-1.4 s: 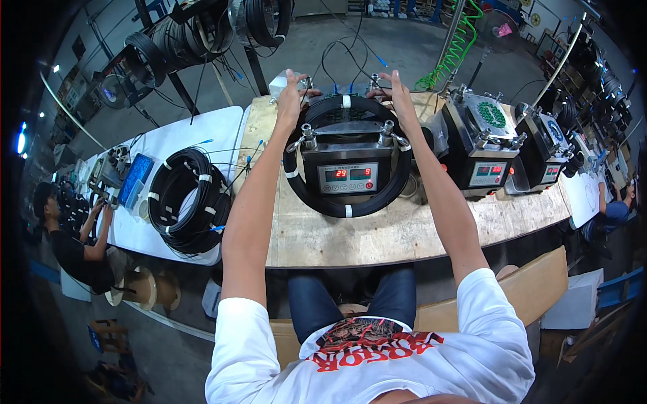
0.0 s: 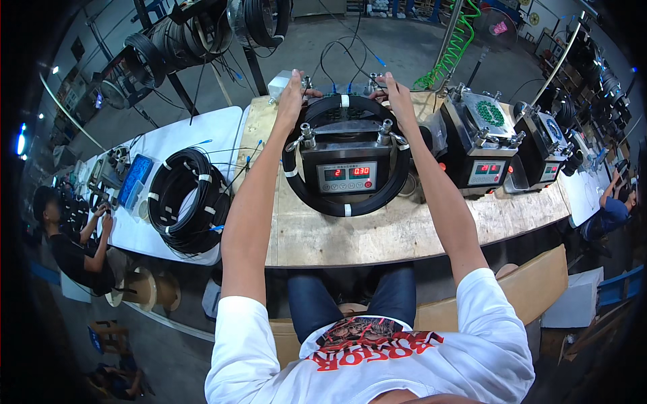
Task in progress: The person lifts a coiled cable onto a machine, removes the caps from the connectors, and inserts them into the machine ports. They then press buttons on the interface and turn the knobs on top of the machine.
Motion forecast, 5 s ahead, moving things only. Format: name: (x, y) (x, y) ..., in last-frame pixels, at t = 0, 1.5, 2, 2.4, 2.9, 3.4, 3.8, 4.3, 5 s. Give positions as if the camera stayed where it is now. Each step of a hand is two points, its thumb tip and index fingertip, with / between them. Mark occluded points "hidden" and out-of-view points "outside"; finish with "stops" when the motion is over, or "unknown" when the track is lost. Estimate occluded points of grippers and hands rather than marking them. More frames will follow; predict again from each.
left hand: (295, 70)/(304, 75) (307, 78)/(309, 88) (307, 79)/(308, 87) (307, 79)/(307, 85) (291, 75)/(288, 74) (300, 76)/(304, 81) (296, 76)/(297, 79) (292, 67)/(314, 78) (292, 144)/(288, 144)
right hand: (389, 74)/(376, 82) (378, 71)/(373, 73) (372, 71)/(377, 65) (357, 75)/(356, 65) (393, 88)/(391, 82) (386, 105)/(391, 89) stops

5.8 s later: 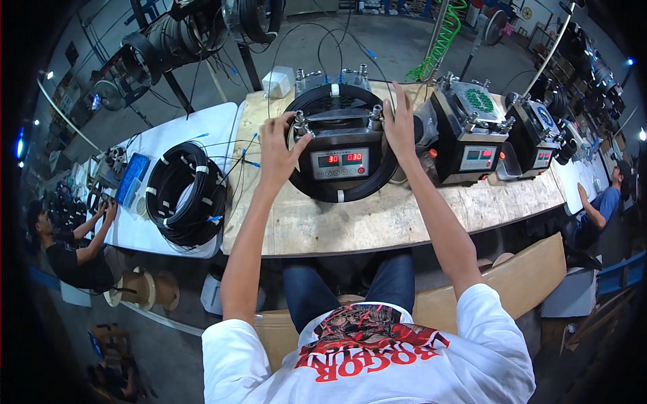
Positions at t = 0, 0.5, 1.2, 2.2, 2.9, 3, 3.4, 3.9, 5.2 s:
left hand: (309, 135)/(292, 114) (324, 140)/(292, 102) (325, 133)/(295, 104) (322, 136)/(294, 106) (291, 125)/(292, 97) (295, 102)/(299, 79) (326, 82)/(324, 75) (320, 61)/(319, 55) (288, 157)/(280, 143)
right hand: (388, 102)/(398, 87) (393, 121)/(400, 118) (367, 129)/(378, 107) (340, 84)/(339, 77) (344, 72)/(347, 68) (349, 70)/(350, 66) (346, 73)/(347, 69) (347, 69)/(348, 60) (393, 139)/(397, 121)

